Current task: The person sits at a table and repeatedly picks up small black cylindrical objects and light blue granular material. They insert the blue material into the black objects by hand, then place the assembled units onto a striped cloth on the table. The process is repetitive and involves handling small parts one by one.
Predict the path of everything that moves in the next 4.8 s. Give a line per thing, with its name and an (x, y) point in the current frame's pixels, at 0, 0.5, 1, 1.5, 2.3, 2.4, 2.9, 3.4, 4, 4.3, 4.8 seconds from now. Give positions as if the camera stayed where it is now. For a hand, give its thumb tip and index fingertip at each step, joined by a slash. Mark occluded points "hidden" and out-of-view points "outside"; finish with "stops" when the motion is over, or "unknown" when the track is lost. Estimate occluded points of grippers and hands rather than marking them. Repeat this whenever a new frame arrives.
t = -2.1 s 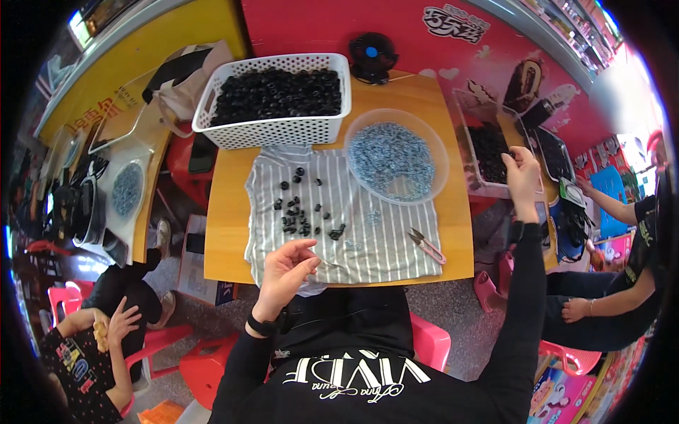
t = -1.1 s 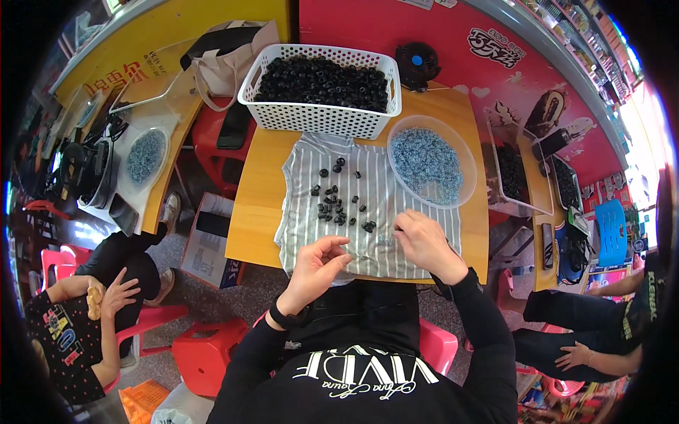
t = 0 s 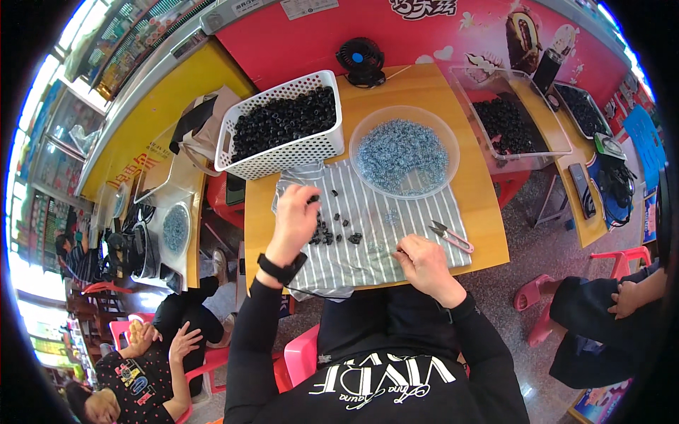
black plastic ring cap: (314, 198) (346, 250) (342, 265) stops
left hand: (316, 206)/(320, 195) (346, 259)/(348, 242) (355, 272)/(353, 258) (360, 271)/(358, 257) (350, 276)/(347, 264) (354, 270)/(352, 256) (371, 255)/(379, 248) (372, 249)/(378, 242) (368, 251)/(370, 240) (368, 244)/(371, 237) (355, 241)/(357, 232)
right hand: (397, 255)/(404, 253) (388, 251)/(389, 248) (395, 255)/(396, 248) (392, 254)/(395, 251) (388, 252)/(386, 245) (387, 253)/(385, 245) (384, 253)/(384, 250) (384, 249)/(384, 247) (405, 239)/(404, 236) (412, 239)/(412, 233) (446, 235)/(444, 233)

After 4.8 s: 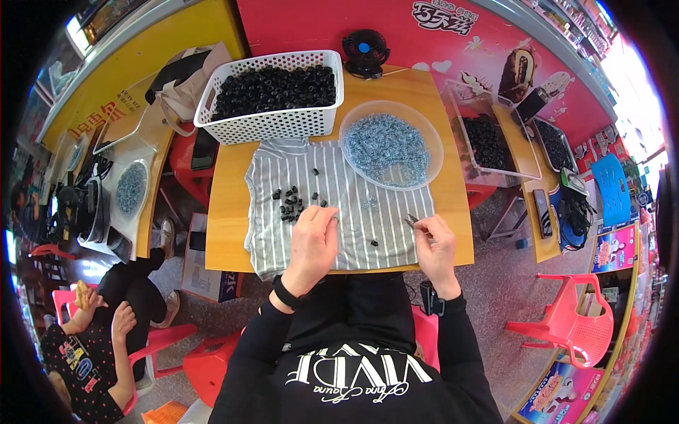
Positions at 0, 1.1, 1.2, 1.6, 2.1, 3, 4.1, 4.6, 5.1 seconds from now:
black plastic ring cap: (316, 245) (316, 245) (316, 245) (316, 245) (316, 245) (316, 245) (316, 260) (326, 265) (326, 261)
left hand: (332, 222)/(336, 213) (293, 264)/(299, 265) (301, 270)/(308, 269) (291, 256)/(303, 249) (251, 240)/(256, 234) (308, 261)/(303, 247) (308, 257)/(314, 253) (316, 265)/(324, 256) (317, 260)/(328, 250)
right hand: (420, 229)/(419, 227) (330, 279)/(326, 271) (323, 278)/(312, 272) (400, 190)/(399, 185) outside (538, 208)/(540, 188) (372, 247)/(375, 242) (376, 248)/(374, 238) (367, 251)/(366, 247)

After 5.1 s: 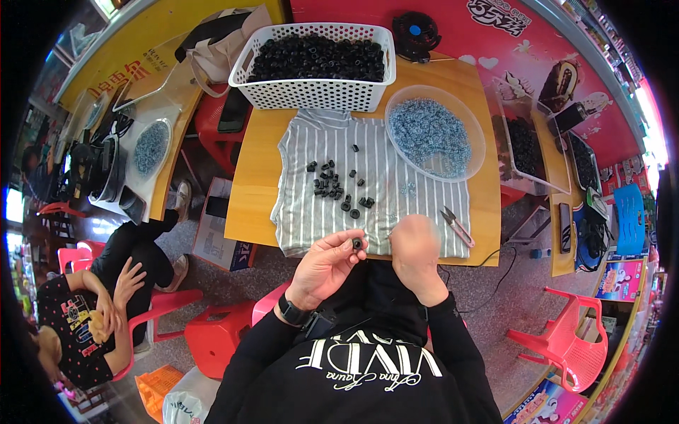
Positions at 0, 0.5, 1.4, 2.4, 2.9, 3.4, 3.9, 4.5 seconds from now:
black plastic ring cap: (356, 244) (367, 254) (368, 256) (370, 255) (373, 261) (374, 265) (376, 280) hidden
small black cylindrical plug: (405, 230) (405, 230) (405, 230) (380, 259) (378, 260) (378, 265) hidden hidden
left hand: (347, 242)/(360, 233) (357, 247)/(367, 242) (360, 255)/(373, 252) (363, 256)/(373, 247) (365, 263)/(376, 252) (369, 266)/(379, 259) (373, 282)/(387, 251) (369, 303)/(391, 274)
right hand: (397, 238)/(397, 234) (382, 251)/(387, 249) (398, 245)/(404, 241) (382, 261)/(386, 257) (375, 267)/(381, 263) (371, 276)/(384, 269) (372, 296)/(372, 273) (366, 315)/(379, 306)

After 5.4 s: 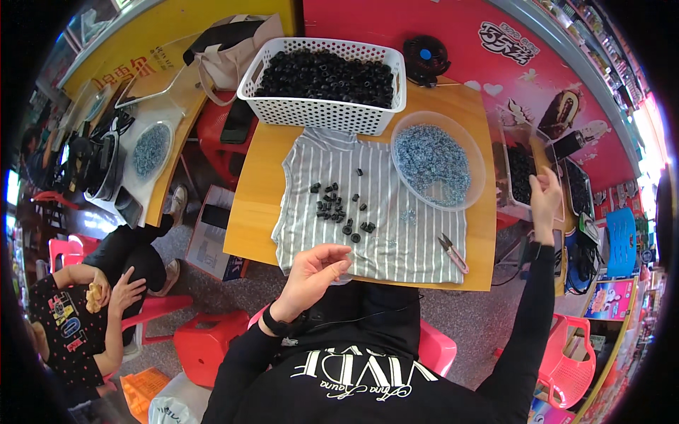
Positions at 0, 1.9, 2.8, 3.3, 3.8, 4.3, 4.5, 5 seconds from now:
black plastic ring cap: (355, 237) (363, 254) (366, 271) (364, 264) (371, 269) (373, 276) (373, 278) (374, 295)
small black cylindrical plug: hidden (407, 228) (412, 231) (412, 228) (381, 273) (378, 277) (378, 279) hidden
left hand: (346, 264)/(351, 250) (361, 258)/(366, 246) (357, 267)/(366, 262) (356, 264)/(367, 255) (362, 269)/(372, 261) (365, 277)/(373, 265) (366, 280)/(374, 269) (372, 294)/(383, 268)
right hand: (531, 176)/(537, 169) (399, 245)/(403, 244) (377, 281)/(373, 266) (412, 231)/(419, 230) (382, 276)/(383, 268) (375, 282)/(381, 276) (374, 285)/(380, 280) (373, 306)/(369, 287)

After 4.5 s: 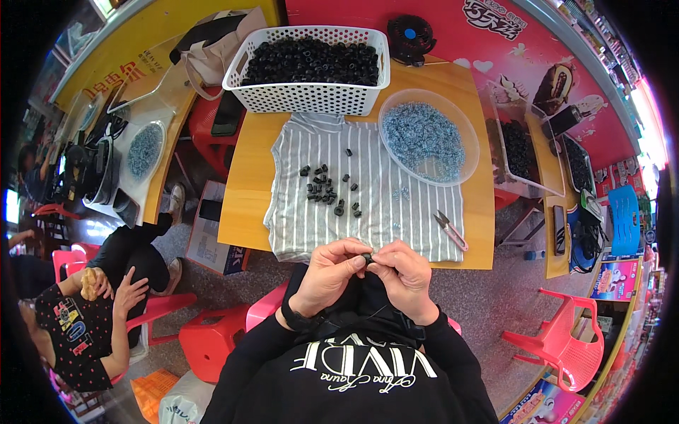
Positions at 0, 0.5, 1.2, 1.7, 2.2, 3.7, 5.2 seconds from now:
black plastic ring cap: (367, 258) (368, 275) hidden hidden hidden hidden hidden
left hand: (361, 261)/(369, 250) (366, 275)/(377, 248) (365, 297)/(381, 267) (352, 256)/(361, 236) (348, 252)/(353, 239) (360, 236)/(365, 221) (381, 239)/(383, 233)
right hand: (369, 267)/(375, 260) (369, 288)/(364, 267) (363, 308)/(368, 296) (517, 175)/(521, 167) (364, 222)/(359, 211) (396, 237)/(400, 230) (394, 243)/(398, 243)

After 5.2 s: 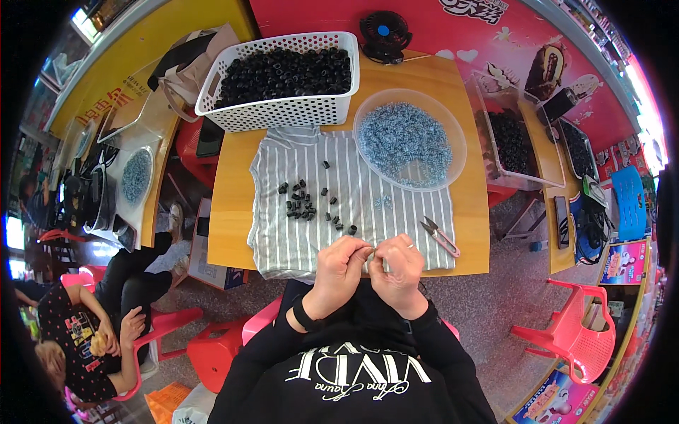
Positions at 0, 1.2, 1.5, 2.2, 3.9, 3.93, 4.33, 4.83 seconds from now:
black plastic ring cap: (352, 229) (352, 229) (352, 229) (351, 243) (345, 257) (345, 259) (356, 266) (358, 268)
small black cylindrical plug: hidden hidden hidden hidden (355, 247) (354, 251) (358, 272) (357, 276)
left hand: (366, 251)/(368, 245) (370, 244)/(373, 255) (363, 242)/(363, 232) (352, 251)/(357, 240) (324, 262)/(332, 252) (325, 263)/(333, 253) (341, 273)/(349, 261) (345, 276)/(353, 264)
right hand: (379, 254)/(382, 255) (384, 252)/(384, 251) (394, 246)/(396, 241) (384, 251)/(383, 247) (357, 247)/(354, 241) (357, 255)/(354, 247) (360, 276)/(357, 269) (361, 278)/(359, 273)

